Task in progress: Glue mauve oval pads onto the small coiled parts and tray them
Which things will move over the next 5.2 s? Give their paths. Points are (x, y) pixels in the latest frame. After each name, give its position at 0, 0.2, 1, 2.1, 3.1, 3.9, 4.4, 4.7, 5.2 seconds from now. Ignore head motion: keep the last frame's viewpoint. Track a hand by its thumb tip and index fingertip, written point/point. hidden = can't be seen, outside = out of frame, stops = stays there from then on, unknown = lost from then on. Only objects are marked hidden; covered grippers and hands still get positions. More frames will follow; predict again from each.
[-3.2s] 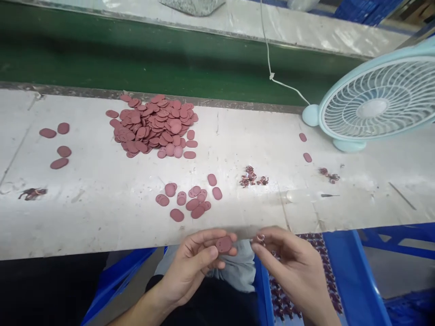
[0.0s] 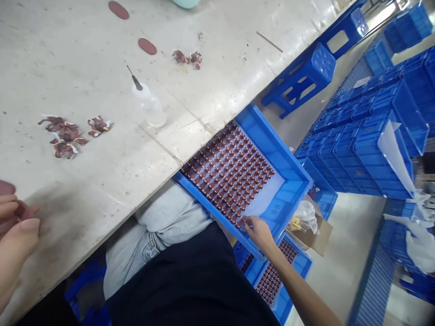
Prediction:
mauve oval pad: hidden hidden hidden (77, 258) (77, 256) (87, 252) (80, 253) (71, 254) (51, 264)
small dark red coiled part: (64, 149) (64, 149) (64, 149) (64, 149) (64, 149) (64, 149) (64, 149) (64, 149) (78, 175)
clear needle-tip glue bottle: (150, 105) (150, 105) (150, 105) (120, 197) hidden (89, 251) (136, 134) (123, 119) (123, 119)
right hand: (242, 223)/(244, 220) (242, 223)/(243, 219) (230, 192)/(224, 195) (44, 205)/(67, 205) unknown

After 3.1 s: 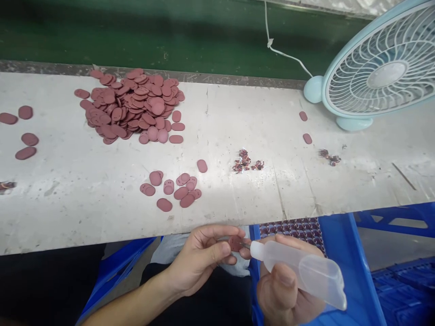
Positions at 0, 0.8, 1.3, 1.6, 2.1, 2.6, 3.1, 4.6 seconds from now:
mauve oval pad: (235, 243) (236, 244) (232, 241) (220, 234) (210, 232) (213, 235) (211, 235) (232, 241)
small dark red coiled part: (243, 154) (243, 154) (243, 154) (243, 154) (243, 154) (247, 156) (246, 239) (234, 237)
small dark red coiled part: (237, 168) (237, 168) (237, 168) (237, 168) (231, 182) (226, 195) stops
clear needle-tip glue bottle: hidden (303, 271) (299, 196) (295, 180) stops
left hand: (233, 246)/(239, 232) (233, 244)/(239, 231) (228, 240)/(234, 229) (216, 233)/(223, 223) (206, 230)/(215, 221) (209, 233)/(216, 223) (207, 240)/(210, 224) (226, 250)/(225, 249)

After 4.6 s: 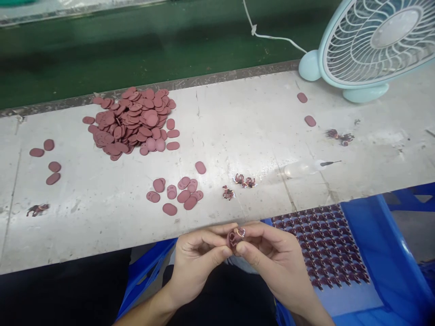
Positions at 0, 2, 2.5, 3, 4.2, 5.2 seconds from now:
mauve oval pad: (232, 239) (292, 317) (296, 318) hidden hidden hidden
small dark red coiled part: (238, 235) (292, 314) (296, 314) hidden hidden hidden
mauve oval pad: (190, 203) hidden hidden (229, 248) (241, 237) (241, 238)
clear needle-tip glue bottle: (299, 168) (299, 168) (299, 168) (299, 168) (308, 254) (309, 268)
right hand: (237, 246)/(235, 240) (288, 325)/(289, 319) (293, 317)/(294, 317) (359, 238)/(301, 237) (270, 262)/(278, 226) (303, 269)/(297, 234)

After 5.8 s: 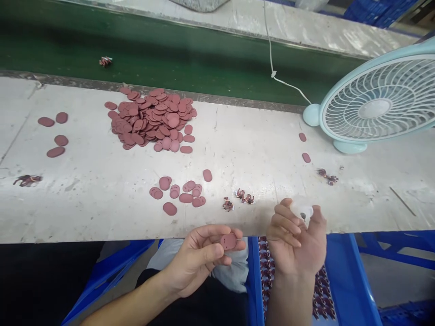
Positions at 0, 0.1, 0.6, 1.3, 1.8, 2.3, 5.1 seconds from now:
mauve oval pad: (228, 241) (228, 242) (218, 238) (212, 234) (220, 242) (224, 241) hidden
small dark red coiled part: (228, 205) (228, 205) (228, 205) (232, 242) (227, 239) (230, 237) hidden
clear needle-tip glue bottle: (299, 213) (294, 208) (285, 202) stops
left hand: (225, 247)/(229, 231) (224, 248)/(229, 231) (213, 243)/(219, 227) (208, 239)/(210, 227) (216, 248)/(213, 244) (219, 246)/(219, 248) unknown
right hand: (313, 206)/(293, 198) (306, 206)/(290, 200) (271, 221)/(269, 215) (232, 244)/(233, 235) (225, 248)/(224, 242) (230, 248)/(230, 243) (299, 293)/(295, 287)

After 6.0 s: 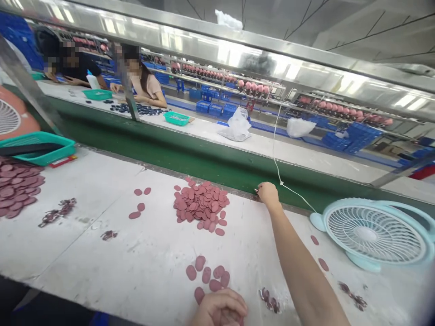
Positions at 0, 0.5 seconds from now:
small dark red coiled part: (258, 191) (256, 208)
right hand: (253, 191)/(255, 188) (253, 204)/(255, 199)

